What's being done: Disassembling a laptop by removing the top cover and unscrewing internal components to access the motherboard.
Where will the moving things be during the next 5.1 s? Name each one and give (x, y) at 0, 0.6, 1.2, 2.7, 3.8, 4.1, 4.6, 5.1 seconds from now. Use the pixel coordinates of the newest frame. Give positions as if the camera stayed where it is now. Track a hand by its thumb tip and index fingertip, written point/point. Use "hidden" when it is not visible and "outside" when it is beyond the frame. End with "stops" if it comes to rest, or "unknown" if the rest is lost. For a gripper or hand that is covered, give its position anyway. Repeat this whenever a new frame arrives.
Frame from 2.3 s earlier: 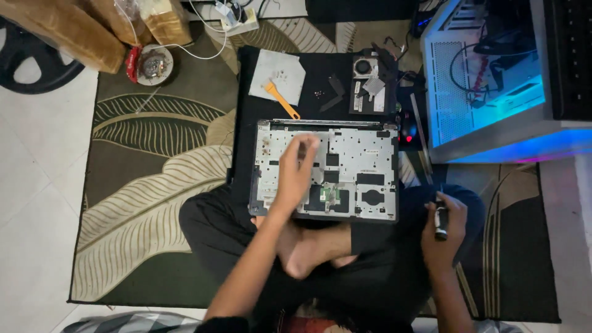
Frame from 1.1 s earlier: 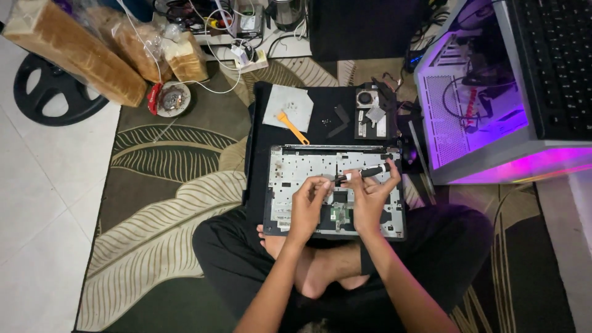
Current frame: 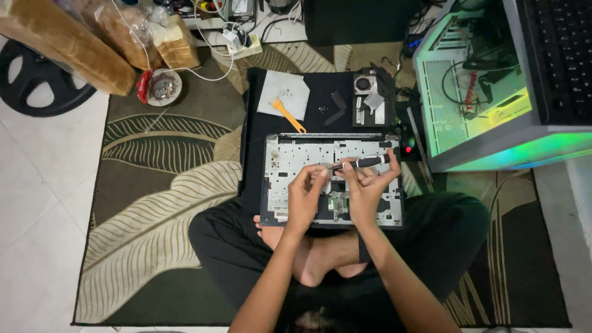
black and silver screwdriver: (366, 163) (433, 136) (416, 126) (405, 126) (410, 121) stops
left hand: (326, 173)/(327, 169) (361, 195)/(360, 172) (360, 196)/(358, 170) (302, 180)/(279, 158) (300, 177)/(286, 162) (298, 176)/(285, 163) (298, 175)/(290, 169) (298, 174)/(291, 169)
right hand: (348, 164)/(389, 150) (416, 140)/(464, 124) (402, 136)/(432, 112) (402, 137)/(414, 113) (397, 132)/(420, 102) (399, 134)/(431, 109) (397, 137)/(436, 113) (397, 132)/(431, 106)

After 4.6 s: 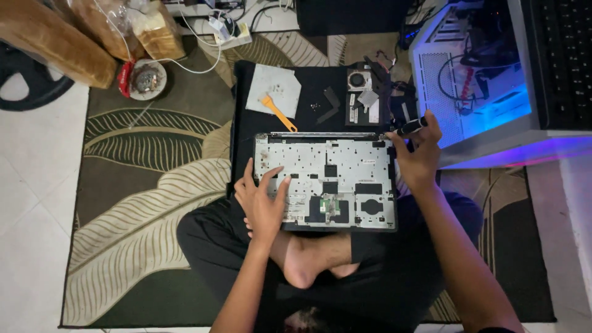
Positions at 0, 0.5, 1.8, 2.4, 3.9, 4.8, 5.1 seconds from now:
black and silver screwdriver: (411, 127) (408, 124) (404, 126) (407, 127) (349, 124) (344, 129) (344, 129)
left hand: (290, 176)/(282, 169) (290, 175)/(283, 169) (289, 175)/(282, 170) (288, 174)/(281, 171) (284, 172)/(278, 168) (313, 106)/(309, 106) (312, 102)/(309, 99)
right hand: (391, 137)/(432, 114) (392, 133)/(427, 107) (387, 133)/(422, 109) (393, 132)/(426, 111) (331, 123)/(334, 120) (327, 130)/(332, 126) (327, 130)/(331, 126)

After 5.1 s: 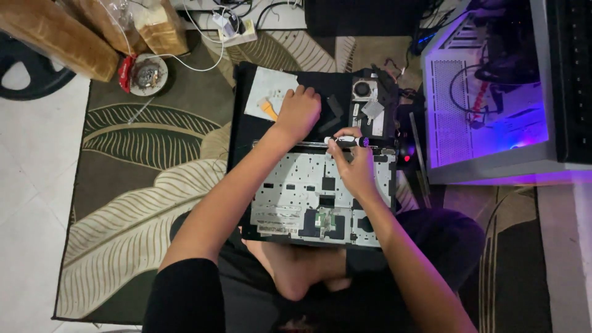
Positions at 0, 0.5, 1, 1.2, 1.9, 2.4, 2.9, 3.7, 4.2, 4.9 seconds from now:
black and silver screwdriver: (348, 142) (347, 140) (346, 138) (356, 138) (358, 156) (357, 154) (355, 156) (308, 129) (274, 136) (266, 134)
left hand: (317, 107)/(314, 104) (321, 111)/(318, 107) (319, 127)/(311, 113) (310, 159)/(302, 148) (313, 168)/(305, 160) (314, 167)/(307, 160) (313, 167)/(306, 161) (288, 194)/(285, 189) (268, 228)/(272, 236) (263, 222)/(273, 235)
right hand: (329, 142)/(334, 138) (330, 138)/(335, 136) (329, 140)/(335, 136) (343, 134)/(347, 128) (343, 158)/(379, 141) (341, 156)/(376, 139) (337, 158)/(373, 137) (297, 137)/(326, 107) (270, 142)/(275, 119) (257, 144)/(265, 118)

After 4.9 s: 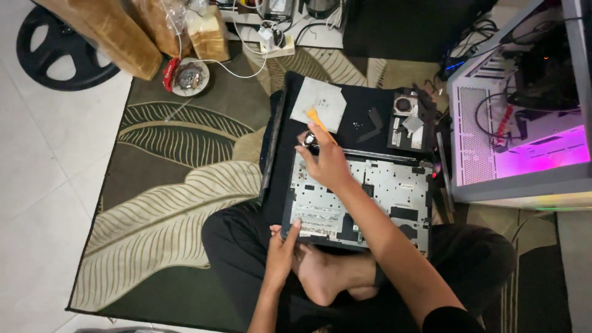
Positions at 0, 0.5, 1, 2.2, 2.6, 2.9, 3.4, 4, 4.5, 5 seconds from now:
black and silver screwdriver: (310, 141) (306, 141) (310, 140) (305, 141) (303, 142) (303, 141) (303, 142) (476, 193) (443, 192) (460, 196)
right hand: (300, 150)/(311, 126) (299, 148)/(304, 130) (302, 149)/(311, 125) (297, 147)/(306, 128) (294, 148)/(302, 128) (295, 149)/(303, 129) (295, 145)/(300, 127) (472, 182)/(468, 186) (430, 168)/(424, 179) (442, 186)/(450, 192)

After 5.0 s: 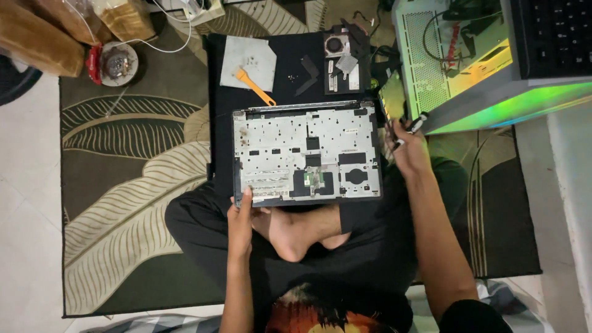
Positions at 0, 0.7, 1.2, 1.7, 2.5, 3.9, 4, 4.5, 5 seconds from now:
black and silver screwdriver: (413, 128) (391, 153) (371, 171) (397, 149) (397, 151) (378, 110) (377, 107) (354, 112) (361, 115)
green laptop motherboard: (392, 100) (349, 119) (343, 137) (341, 132) (346, 129) (342, 132) stops
left hand: (247, 187)/(259, 203) (250, 189)/(258, 208) (233, 201)/(241, 196) (308, 170)/(294, 148) (334, 158)/(309, 127) (329, 159)/(313, 132) stops
right hand: (394, 121)/(402, 125) (381, 125)/(385, 137) (370, 153)/(367, 155) (375, 145)/(391, 138) (376, 147)/(391, 142) (372, 108)/(378, 101) (371, 107)/(378, 100) (371, 119)/(361, 96) (370, 121)/(363, 107)

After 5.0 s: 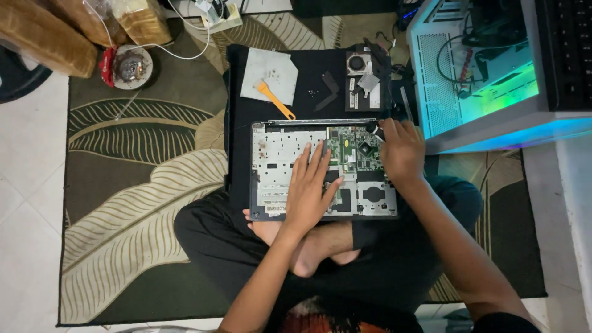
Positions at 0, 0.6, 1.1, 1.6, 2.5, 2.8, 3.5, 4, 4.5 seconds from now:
black and silver screwdriver: (377, 131) (457, 180) (435, 176) (433, 175) (432, 176) (434, 177) (446, 172) (440, 171) (439, 169)
left hand: (344, 177)/(330, 150) (341, 173)/(331, 150) (312, 93)/(311, 90) (311, 93)/(309, 93) (309, 89)/(310, 86) (312, 92)/(316, 94) (320, 179)/(328, 182) (320, 176)/(329, 177) (327, 179)/(337, 179)
right hand: (386, 138)/(380, 124) (454, 174)/(453, 164) (427, 166)/(430, 167) (425, 170)/(429, 168) (423, 171)/(430, 167) (426, 171)/(429, 167) (442, 168)/(436, 165) (436, 168)/(431, 166) (435, 166)/(433, 165)

